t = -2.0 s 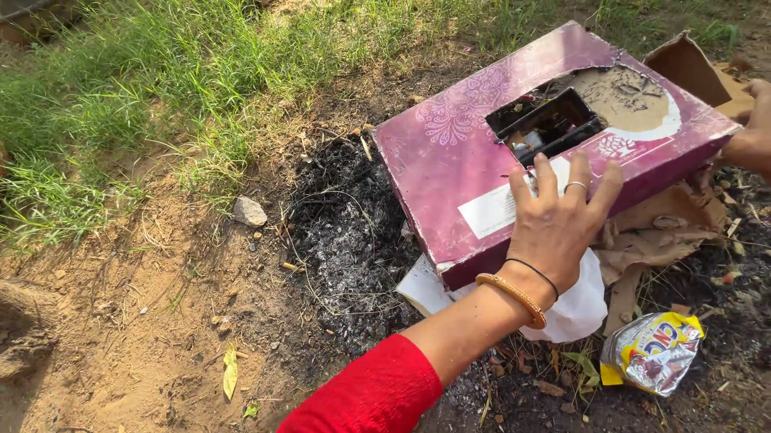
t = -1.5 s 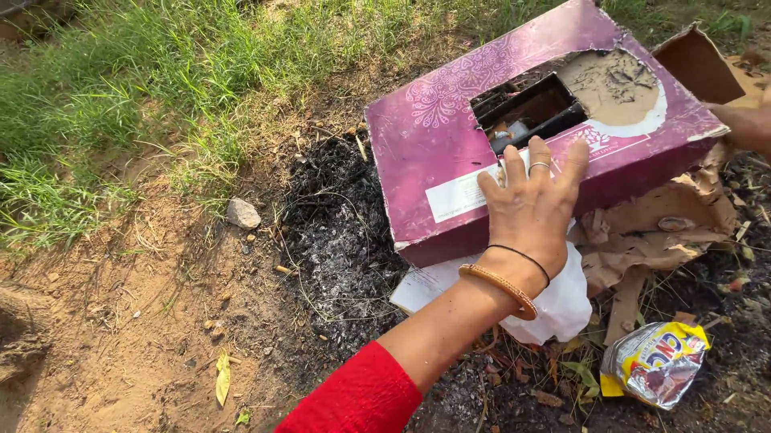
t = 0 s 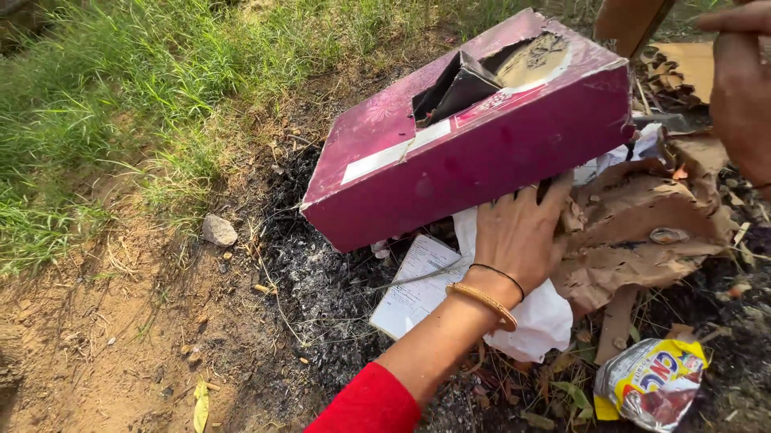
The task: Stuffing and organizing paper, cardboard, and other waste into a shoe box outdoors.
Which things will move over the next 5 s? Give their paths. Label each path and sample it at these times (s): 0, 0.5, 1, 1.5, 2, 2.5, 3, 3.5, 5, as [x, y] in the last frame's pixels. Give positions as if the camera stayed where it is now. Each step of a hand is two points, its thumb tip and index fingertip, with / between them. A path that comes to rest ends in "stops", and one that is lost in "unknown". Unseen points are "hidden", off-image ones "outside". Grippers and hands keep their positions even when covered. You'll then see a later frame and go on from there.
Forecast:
purple shoe box: [470, 135] [455, 101] [495, 136] [492, 118] [505, 128] [501, 149] stops
white plastic bag: [528, 315] [492, 321] [488, 318] [470, 294] [425, 275] [416, 270] stops
yellow and silver snack wrapper: [651, 382] [651, 382] [651, 382] [563, 345] outside stops
crumpled brown paper: [644, 229] [644, 229] [644, 229] [573, 226] [564, 198] [604, 209] [605, 286] stops
folded black and brown cardboard strip: [632, 24] [583, 208] [716, 177] [727, 222] [727, 222] [727, 222] outside [726, 210] [696, 229]
ragged tan cardboard sheet: [684, 70] [684, 70] [684, 70] [684, 70] [684, 70] [684, 70] [684, 70] [684, 70] [758, 29]
left hand: [555, 243]/[566, 174] [520, 217]/[498, 152] [517, 288]/[473, 206] [458, 258]/[479, 189] [523, 298]/[521, 207] [553, 229]/[566, 196] [644, 182]/[663, 133] [683, 142]/[674, 129] [707, 129]/[747, 63]
right hand: [734, 60]/[711, 53] [498, 161]/[489, 153] [698, 204]/[709, 193] [545, 220]/[585, 201] [530, 205]/[546, 165] [559, 236]/[566, 194] [661, 173]/[677, 131] [676, 151]/[681, 122] [739, 102]/[759, 82]

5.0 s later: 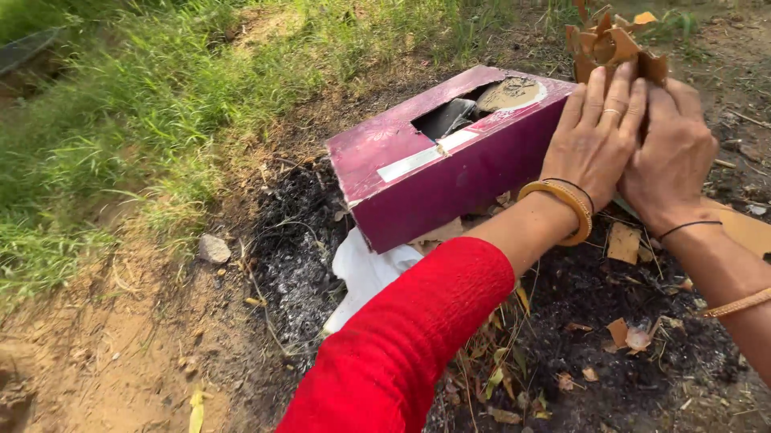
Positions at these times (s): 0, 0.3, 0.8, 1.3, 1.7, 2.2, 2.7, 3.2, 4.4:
white plastic bag: [371, 265] [371, 265] [371, 265] [371, 265] [371, 265] [371, 265] [371, 265] [371, 265] [351, 272]
yellow and silver snack wrapper: outside outside outside outside outside outside outside outside [479, 248]
ragged tan cardboard sheet: [617, 51] [539, 69] [446, 124] stops
bunch of dry leaves and grass: [496, 355] [496, 355] [496, 355] [496, 355] [453, 323] [464, 268] [464, 268] [464, 268] [436, 273]
left hand: [617, 132]/[638, 74] [513, 136]/[505, 74] [416, 212]/[396, 163] [505, 332]/[528, 269] [465, 276]/[482, 252] [449, 382]/[484, 350] [455, 384]/[485, 379] [461, 386]/[472, 385] [428, 322]/[449, 274]
right hand: [633, 109]/[648, 91] [530, 150]/[539, 101] [445, 243]/[435, 228] [533, 215]/[589, 179] [475, 261]/[484, 224] [523, 431]/[467, 316] outside/[504, 361] outside/[491, 393] [488, 289]/[473, 230]

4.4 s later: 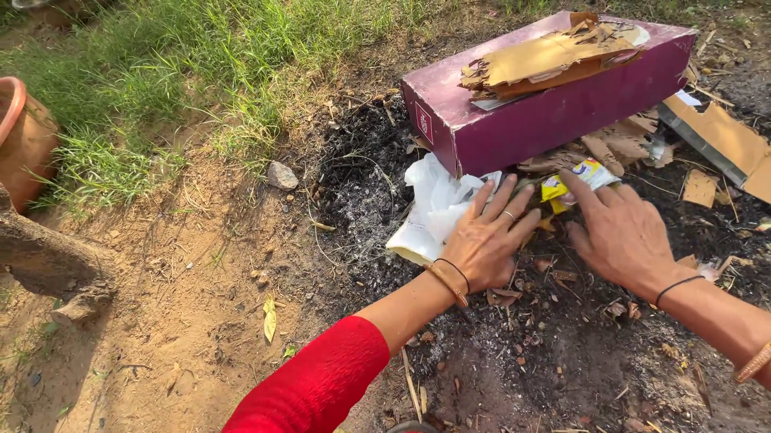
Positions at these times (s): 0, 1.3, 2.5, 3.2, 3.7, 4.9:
white plastic bag: [443, 195] [472, 194] [472, 194] [472, 194] [468, 179] [453, 174]
yellow and silver snack wrapper: [578, 183] hidden [620, 243] [596, 244] [596, 244] [567, 202]
crumpled brown paper: [602, 147] [602, 147] [602, 147] [602, 147] [608, 153] [617, 131]
bunch of dry leaves and grass: [532, 202] [536, 214] [536, 214] [536, 214] [541, 232] [545, 154]
left hand: [505, 256]/[534, 211] [405, 186]/[377, 196] [380, 195]/[354, 205] [458, 185]/[408, 165] [519, 204]/[570, 174] [535, 255]/[564, 197]
right hand: [572, 230]/[567, 169] [555, 282]/[517, 257] [599, 245]/[641, 205] [714, 190]/[722, 190] [648, 155]/[644, 158] [592, 147]/[599, 142]

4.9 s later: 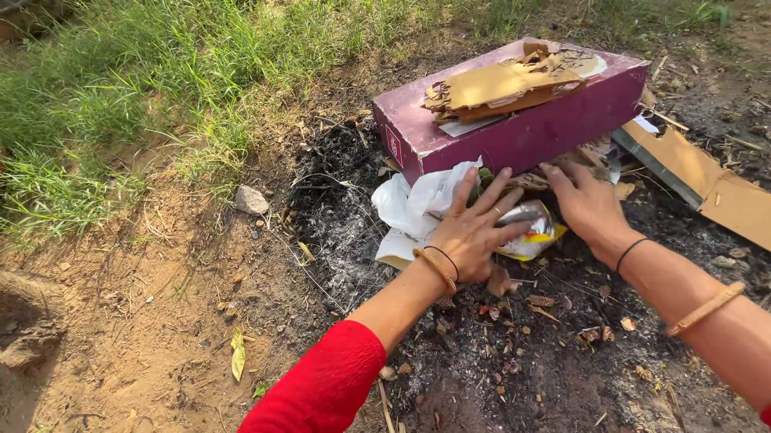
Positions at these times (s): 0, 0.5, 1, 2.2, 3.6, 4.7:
white plastic bag: [422, 198] [404, 201] stops
yellow and silver snack wrapper: [530, 231] [526, 259] stops
folded black and brown cardboard strip: [699, 178] [666, 151] [635, 148] [629, 212] [598, 224] [601, 240]
bunch of dry leaves and grass: [506, 186] [508, 203] [510, 226] stops
left hand: [505, 278]/[531, 220] [551, 223]/[582, 171] [521, 202]/[526, 135] [380, 163]/[332, 161] [423, 167]/[379, 151] [496, 180]/[495, 117]
right hand: [555, 171]/[563, 164] [663, 201]/[714, 164] [643, 175]/[669, 193] [684, 150]/[675, 179] [563, 172]/[599, 147] [521, 184]/[538, 121]

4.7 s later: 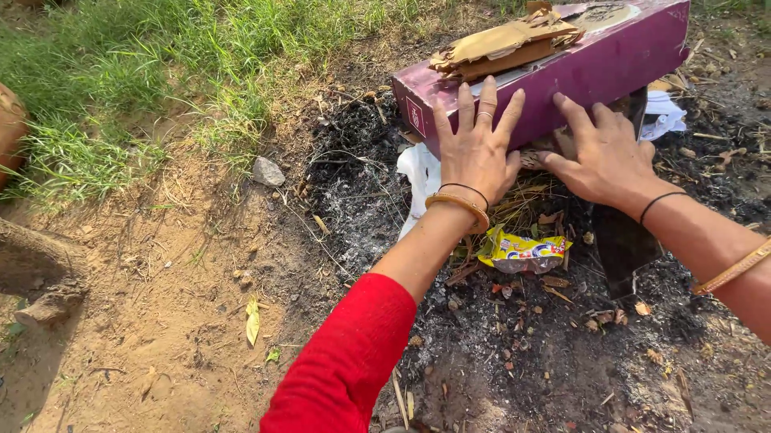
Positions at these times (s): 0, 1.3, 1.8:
left hand: [515, 156]/[519, 89] [509, 193]/[535, 120] [510, 194]/[535, 125]
right hand: [541, 161]/[563, 96] [556, 146]/[554, 75] [555, 147]/[554, 80]

